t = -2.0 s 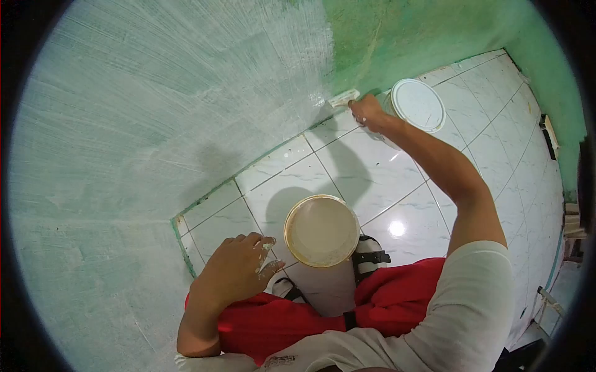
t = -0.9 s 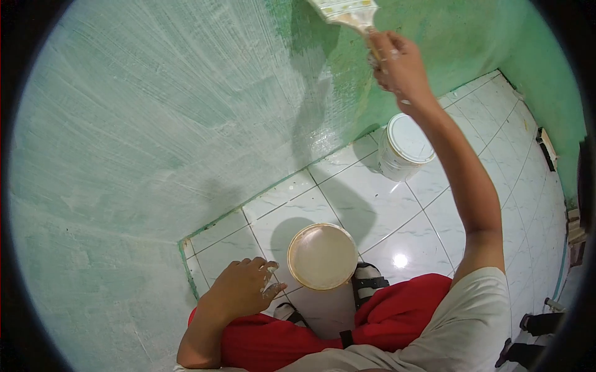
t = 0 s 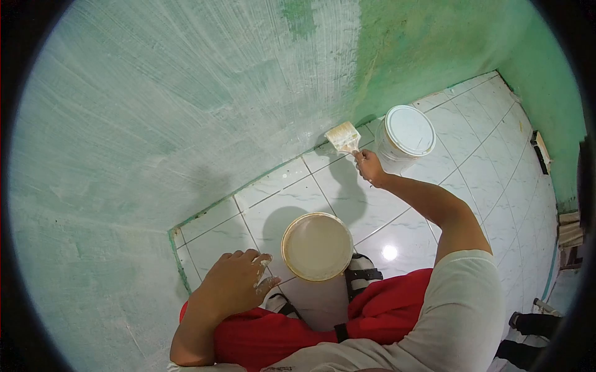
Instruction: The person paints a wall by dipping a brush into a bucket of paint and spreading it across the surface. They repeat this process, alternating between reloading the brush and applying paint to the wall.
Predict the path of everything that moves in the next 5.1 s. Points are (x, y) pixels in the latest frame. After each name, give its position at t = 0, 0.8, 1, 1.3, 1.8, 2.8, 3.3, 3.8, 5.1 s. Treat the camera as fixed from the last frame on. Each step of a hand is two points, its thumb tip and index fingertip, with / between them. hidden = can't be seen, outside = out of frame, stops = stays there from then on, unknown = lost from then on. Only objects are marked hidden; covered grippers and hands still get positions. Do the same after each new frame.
wide paint brush: (346, 139) (368, 43) (389, 11) (374, 7) (347, 101) (365, 54) (340, 101) (347, 140) (354, 146)
left hand: (276, 282)/(262, 263) (277, 282)/(266, 261) (280, 278)/(269, 259) (281, 274)/(269, 259) (282, 272)/(270, 254) (277, 282)/(265, 262) (277, 278)/(264, 261) (276, 279)/(264, 261) (283, 277)/(272, 258)
right hand: (354, 150)/(356, 161) (385, 49)/(388, 61) (413, 22)/(417, 37) (389, 26)/(387, 44) (356, 116)/(354, 127) (380, 63)/(383, 75) (346, 118)/(345, 131) (352, 148)/(352, 160) (361, 153)/(363, 164)

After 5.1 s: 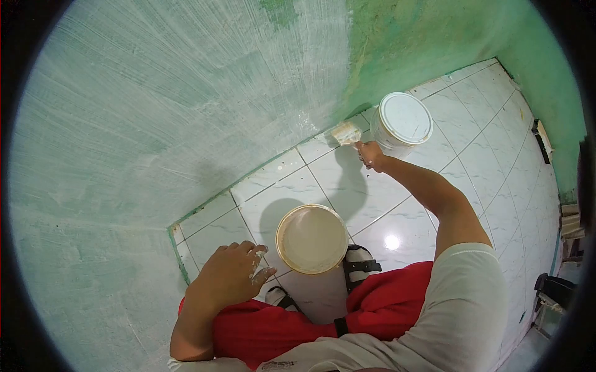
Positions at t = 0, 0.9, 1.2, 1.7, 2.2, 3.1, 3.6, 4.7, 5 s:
wide paint brush: (348, 136) (338, 120) (340, 119) (354, 142) (404, 123) (441, 107) (449, 103) (349, 123) (353, 129)
open paint bucket with yellow rim: (312, 239) (312, 239) (312, 239) (312, 239) (312, 239) (345, 198) (365, 165) (379, 161) (379, 161)
white lidded paint bucket: (402, 122) (402, 122) (402, 122) (402, 122) (429, 107) (456, 91) (469, 88) (462, 93) (462, 93)
left hand: (272, 271)/(263, 251) (266, 266)/(257, 250) (263, 273)/(251, 257) (267, 285)/(262, 263) (274, 199)/(266, 204) (306, 195)/(334, 202) (336, 164)/(348, 181) (365, 221)/(348, 213) (362, 221)/(347, 213)
right hand: (356, 143)/(359, 154) (345, 126)/(349, 135) (358, 126)/(366, 138) (366, 151)/(372, 148) (412, 136)/(415, 135) (445, 119)/(449, 117) (456, 117)/(460, 116) (370, 129)/(369, 122) (375, 137)/(379, 132)

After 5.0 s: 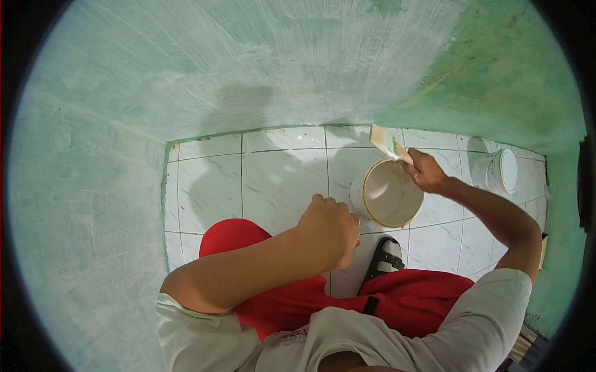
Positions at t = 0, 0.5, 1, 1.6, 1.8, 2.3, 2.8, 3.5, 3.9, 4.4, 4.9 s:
wide paint brush: (389, 145) (392, 162) (414, 161) (399, 152) (404, 155) (426, 198) (397, 208) stops
open paint bucket with yellow rim: (388, 193) (388, 193) (408, 207) stops
left hand: (350, 244)/(340, 227) (362, 235)/(349, 218) (373, 233)/(359, 215) (372, 237)/(360, 216) (371, 237)/(359, 217) (374, 240)/(364, 219) stops
right hand: (404, 165)/(411, 161) (414, 176)/(419, 170) (429, 183)/(432, 182) (417, 180)/(422, 174) (421, 180)/(426, 174) (446, 208)/(454, 203) (412, 223)/(410, 220) (411, 221)/(409, 217) stops

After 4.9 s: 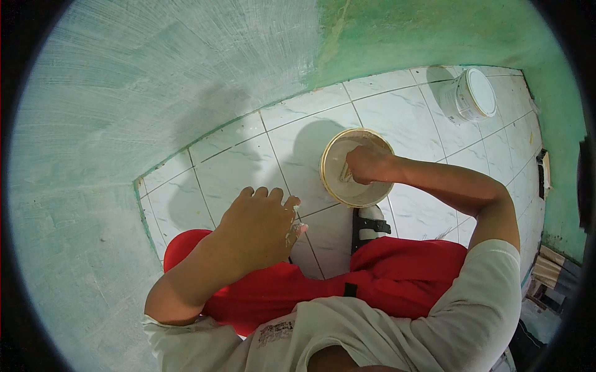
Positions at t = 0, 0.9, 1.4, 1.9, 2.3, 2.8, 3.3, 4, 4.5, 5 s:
wide paint brush: (347, 171) (369, 165) (373, 163) (365, 166) (361, 164) (370, 165) (374, 157) (379, 153) stops
right hand: (368, 176)/(365, 174) (385, 175)/(394, 170) (399, 171)/(400, 163) (389, 171)/(393, 164) (388, 170)/(391, 166) (401, 164)/(403, 152) (403, 161)/(407, 150) (408, 156)/(414, 146) stops

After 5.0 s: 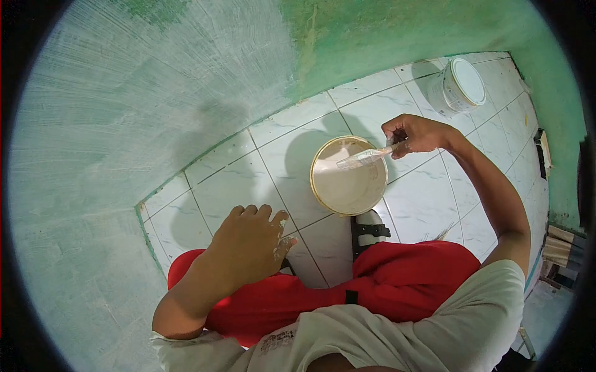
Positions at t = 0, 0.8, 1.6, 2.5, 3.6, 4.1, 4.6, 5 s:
wide paint brush: (365, 158) (365, 157) (366, 157) (364, 164) (321, 86) (311, 55) (319, 81) (311, 105)
right hand: (397, 158)/(402, 146) (396, 157)/(400, 145) (398, 156)/(401, 146) (394, 159)/(398, 148) (337, 104)/(339, 104) (322, 65)/(321, 72) (335, 94)/(334, 98) (315, 106)/(314, 108)

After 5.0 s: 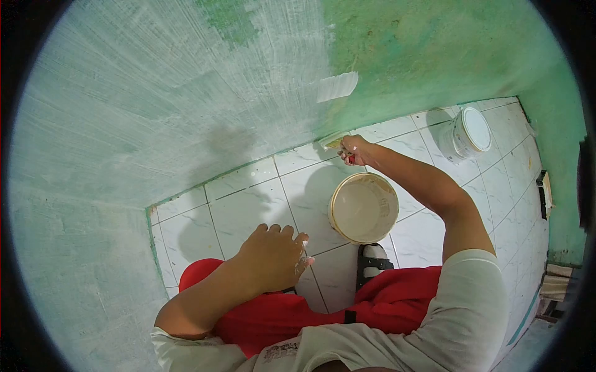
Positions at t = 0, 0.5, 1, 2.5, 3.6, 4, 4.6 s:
wide paint brush: (335, 142) (323, 142) (335, 103) (342, 111) (331, 147) (323, 146) (334, 141)
open paint bucket with yellow rim: (363, 207) (363, 207) (363, 207) (362, 207) (335, 237) (329, 237) (329, 237)
left hand: (308, 260)/(297, 242) (301, 258)/(291, 240) (305, 266)/(297, 246) (321, 227)/(318, 212) (301, 238)/(300, 229) (289, 241)/(279, 232) (291, 243)/(280, 229)
right hand: (339, 144)/(338, 146) (329, 143)/(329, 145) (349, 105)/(347, 108) (354, 116)/(352, 121) (334, 153)/(332, 154) (328, 153)/(327, 154) (342, 150)/(340, 155)

